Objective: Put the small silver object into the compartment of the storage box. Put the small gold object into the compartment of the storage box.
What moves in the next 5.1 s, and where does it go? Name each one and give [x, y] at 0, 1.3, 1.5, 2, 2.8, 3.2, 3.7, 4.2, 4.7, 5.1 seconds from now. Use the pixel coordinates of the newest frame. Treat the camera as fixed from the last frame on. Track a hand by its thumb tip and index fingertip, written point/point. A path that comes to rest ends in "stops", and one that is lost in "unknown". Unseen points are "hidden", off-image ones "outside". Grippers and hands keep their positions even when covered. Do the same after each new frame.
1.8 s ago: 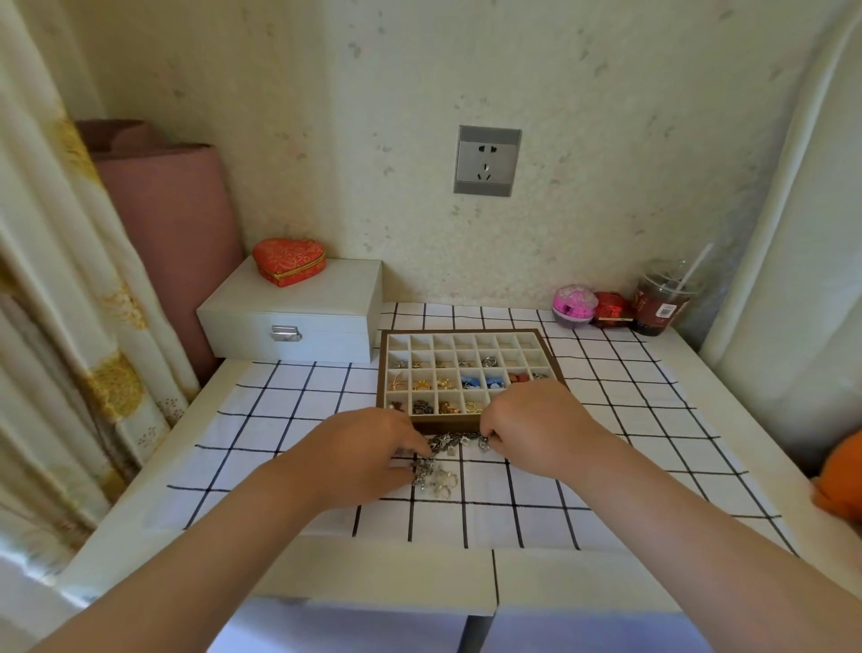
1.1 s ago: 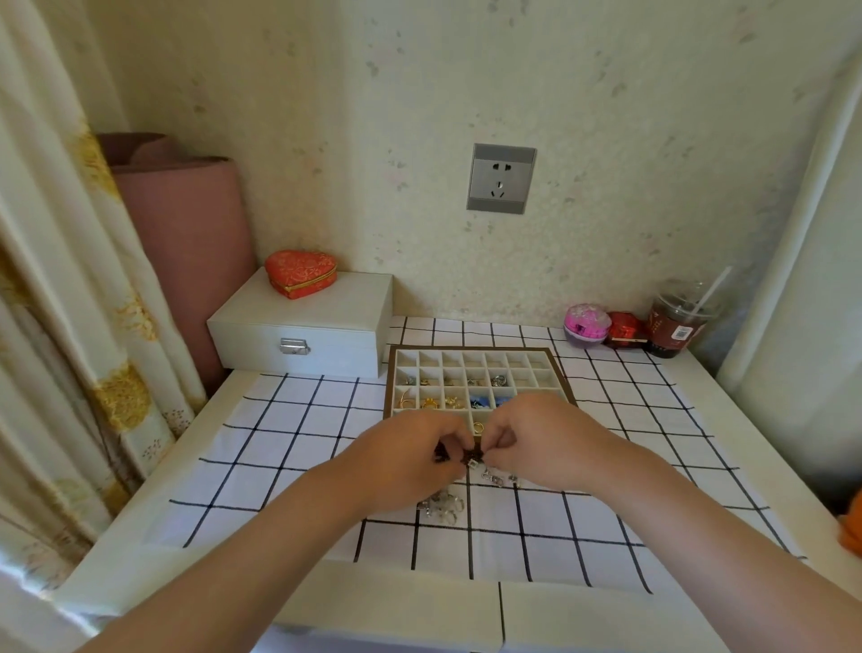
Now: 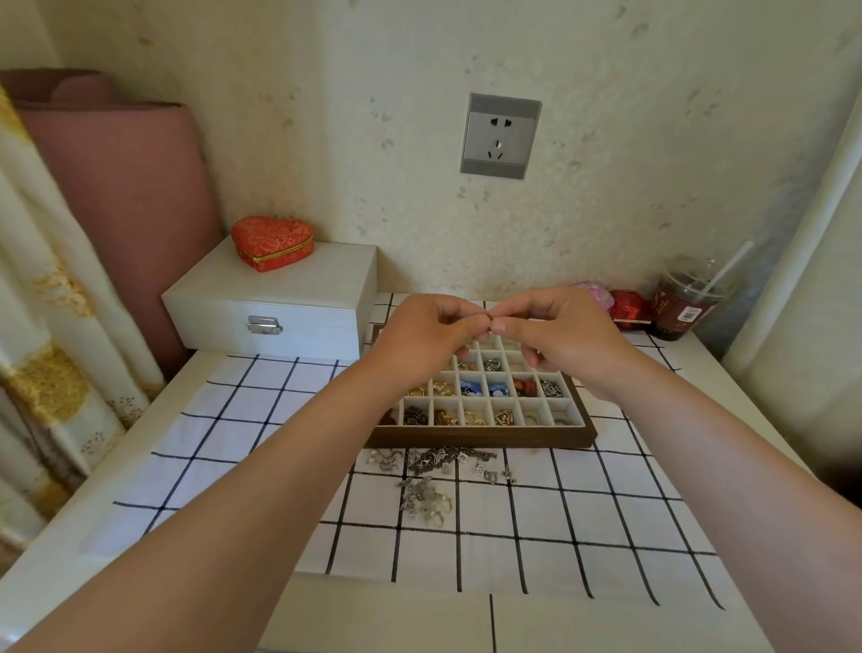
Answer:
small silver earring: [489, 475] [489, 475] [489, 475] [485, 478] [459, 461] [451, 479] [451, 479] [449, 432] [493, 328] [517, 284]
left hand: [486, 317]/[496, 321] [456, 373]/[461, 354] [452, 425]/[455, 403] [462, 478]/[478, 469] [471, 474]/[469, 460] [457, 474]/[460, 471] [448, 473]/[463, 471] [455, 419]/[452, 429] [489, 331]/[491, 321] [514, 273]/[513, 274]
right hand: [494, 324]/[489, 318] [502, 356]/[497, 354] [476, 412]/[472, 412] [488, 480]/[480, 474] [460, 469]/[457, 463] [451, 483]/[442, 473] [458, 480]/[456, 481] [444, 438]/[443, 433] [498, 319]/[487, 330] [524, 294]/[514, 287]

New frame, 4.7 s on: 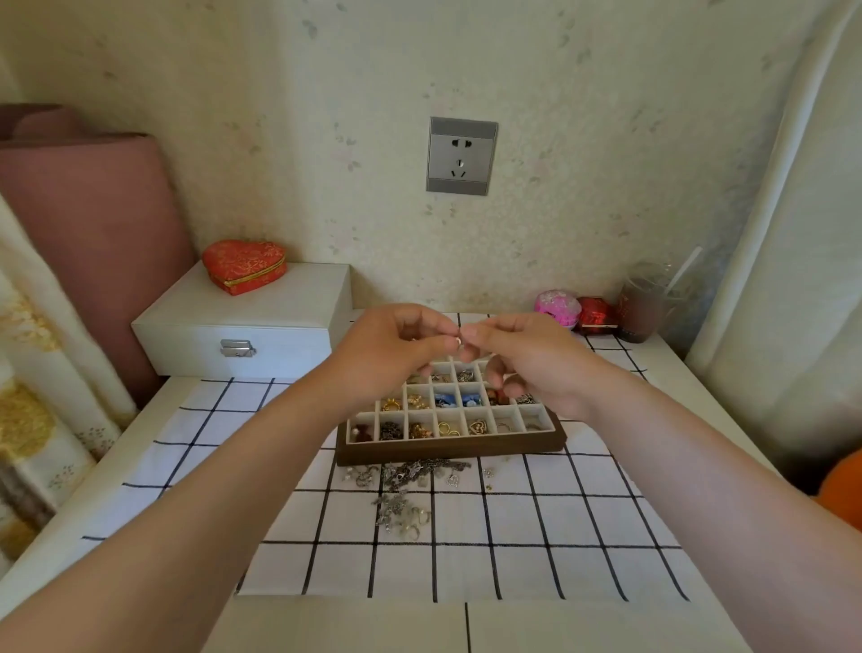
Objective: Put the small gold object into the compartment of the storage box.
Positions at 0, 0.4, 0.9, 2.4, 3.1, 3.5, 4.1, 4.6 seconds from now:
small silver earring: [459, 341] [482, 297] [492, 321] hidden hidden hidden hidden hidden
small pale gold earring: [453, 477] [453, 477] [453, 477] [453, 477] [465, 505] [459, 506] [463, 387] [475, 378]
left hand: [455, 344]/[457, 334] [478, 287]/[478, 288] [489, 310]/[494, 315] [412, 455]/[432, 417] [436, 465]/[450, 455] [444, 508]/[457, 492] [463, 388]/[464, 393] [460, 373]/[468, 373]
right hand: [464, 332]/[454, 343] [490, 307]/[480, 300] [494, 321]/[489, 326] [461, 462]/[440, 461] [459, 502]/[458, 498] [459, 507]/[454, 502] [462, 396]/[457, 383] [475, 376]/[475, 376]

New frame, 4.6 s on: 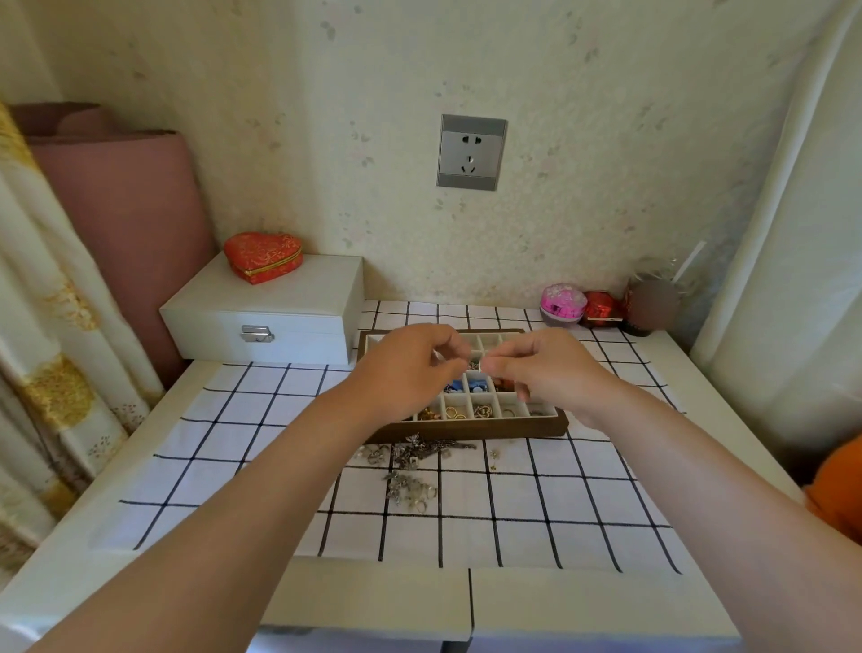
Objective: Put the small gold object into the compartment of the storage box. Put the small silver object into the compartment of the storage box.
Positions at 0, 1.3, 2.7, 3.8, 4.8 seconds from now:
small silver earring: hidden hidden [412, 470] [474, 304] [514, 359]
left hand: [466, 358]/[474, 358] [455, 407]/[471, 389] [398, 466]/[413, 469] [474, 309]/[471, 300] [502, 388]/[492, 347]
right hand: [481, 362]/[481, 362] [497, 402]/[471, 406] [415, 468]/[405, 463] [478, 300]/[473, 308] [518, 351]/[511, 356]

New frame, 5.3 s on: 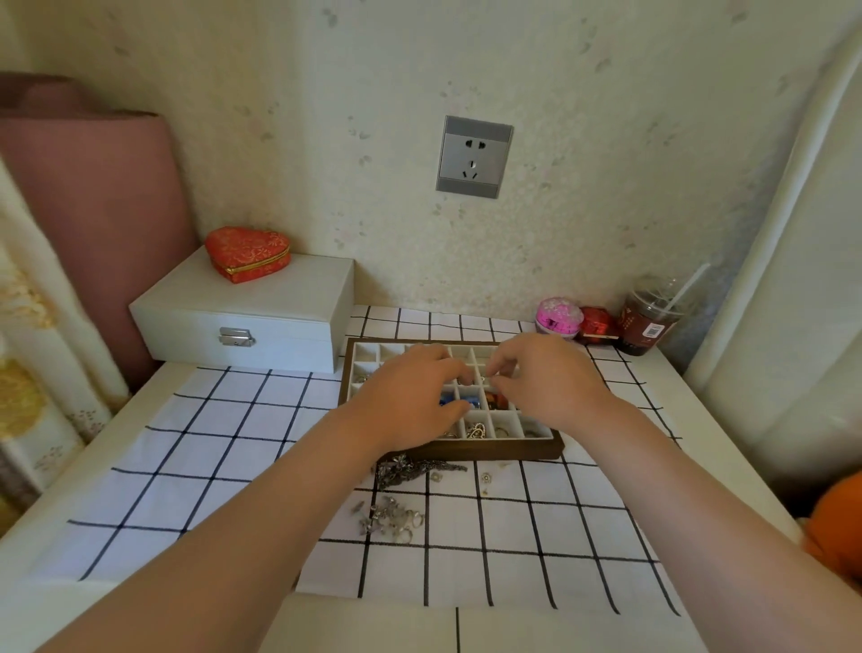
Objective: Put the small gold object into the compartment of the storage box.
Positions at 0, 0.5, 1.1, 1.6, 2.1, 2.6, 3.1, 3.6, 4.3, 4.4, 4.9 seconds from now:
small round metal earring: [486, 477] [484, 480] [471, 451] [481, 364] [496, 373] hidden hidden hidden hidden hidden hidden
left hand: [472, 399]/[476, 375] [453, 463]/[467, 433] [474, 453]/[477, 442] [482, 362]/[479, 356] [487, 414]/[475, 368] [482, 418]/[471, 370] [479, 453]/[488, 407] [484, 461]/[497, 437] [499, 419]/[504, 408] [496, 404]/[502, 391] [492, 353]/[493, 354]
right hand: [492, 374]/[483, 373] [487, 475]/[474, 472] [478, 452]/[469, 458] [482, 366]/[479, 359] [496, 368]/[489, 372] [486, 374]/[477, 379] [506, 433]/[498, 433] [512, 458]/[512, 475] [498, 411]/[490, 424] [499, 395]/[491, 410] [498, 359]/[491, 353]

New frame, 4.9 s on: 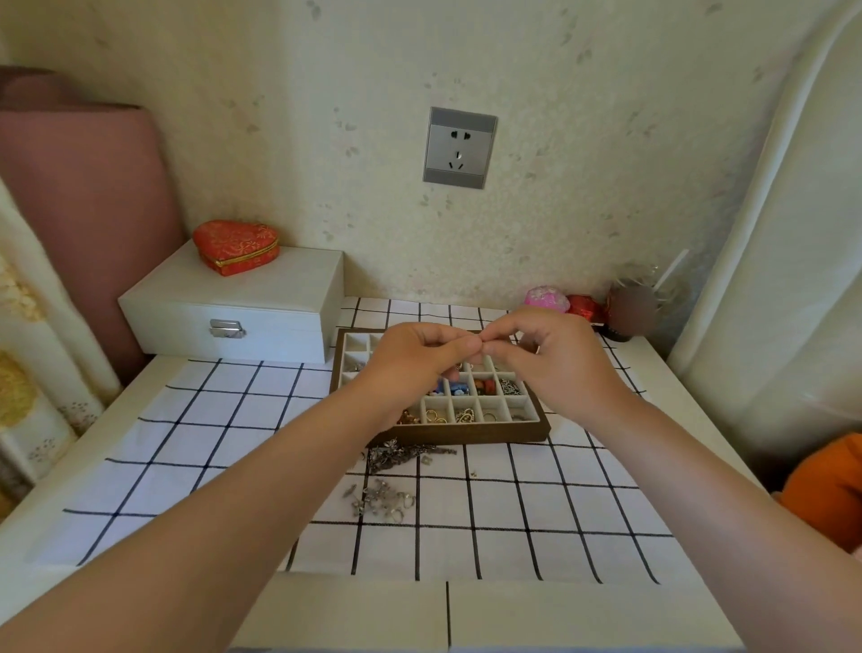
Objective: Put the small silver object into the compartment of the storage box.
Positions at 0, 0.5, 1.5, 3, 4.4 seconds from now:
tiny gold stud: [473, 474] [473, 474] [473, 474] [462, 377] [463, 354]
left hand: [478, 338]/[480, 339] [478, 440]/[454, 356] [469, 407]/[464, 361] [462, 376]/[475, 377] [436, 397]/[441, 369]
right hand: [484, 345]/[477, 339] [486, 353]/[475, 360] [493, 350]/[479, 348] [464, 374]/[467, 370] [463, 350]/[457, 356]

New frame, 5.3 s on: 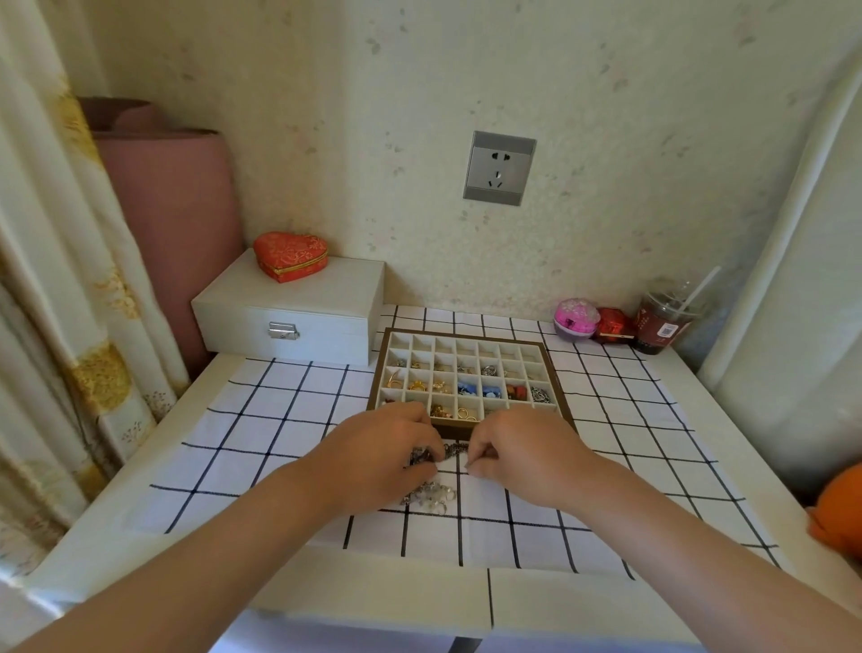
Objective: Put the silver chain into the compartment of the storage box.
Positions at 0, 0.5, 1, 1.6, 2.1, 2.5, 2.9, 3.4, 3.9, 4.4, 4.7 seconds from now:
small silver charm: [469, 467] [448, 390] [434, 358] [495, 333] [545, 347] [546, 376] [540, 378] hidden hidden hidden hidden
silver chain: [434, 452] [434, 452] [434, 452] [434, 452] [434, 452] [434, 452] [434, 452] [434, 452] [449, 462] [472, 471] [457, 446]
left hand: [442, 462]/[456, 447] [451, 395]/[451, 388] [433, 348]/[436, 354] [450, 337]/[448, 319] [439, 356]/[417, 329] [502, 384]/[494, 346] [509, 401]/[500, 357] [456, 410]/[461, 402] [436, 466]/[448, 456] [470, 462]/[482, 449] [475, 404]/[484, 403]
right hand: [463, 461]/[465, 461] [449, 383]/[445, 398] [432, 362]/[433, 354] [498, 325]/[492, 330] [541, 343]/[538, 346] [543, 369]/[542, 372] [542, 370]/[537, 381] [467, 417]/[459, 418] [474, 456]/[488, 471] [480, 454]/[480, 469] [482, 388]/[474, 417]

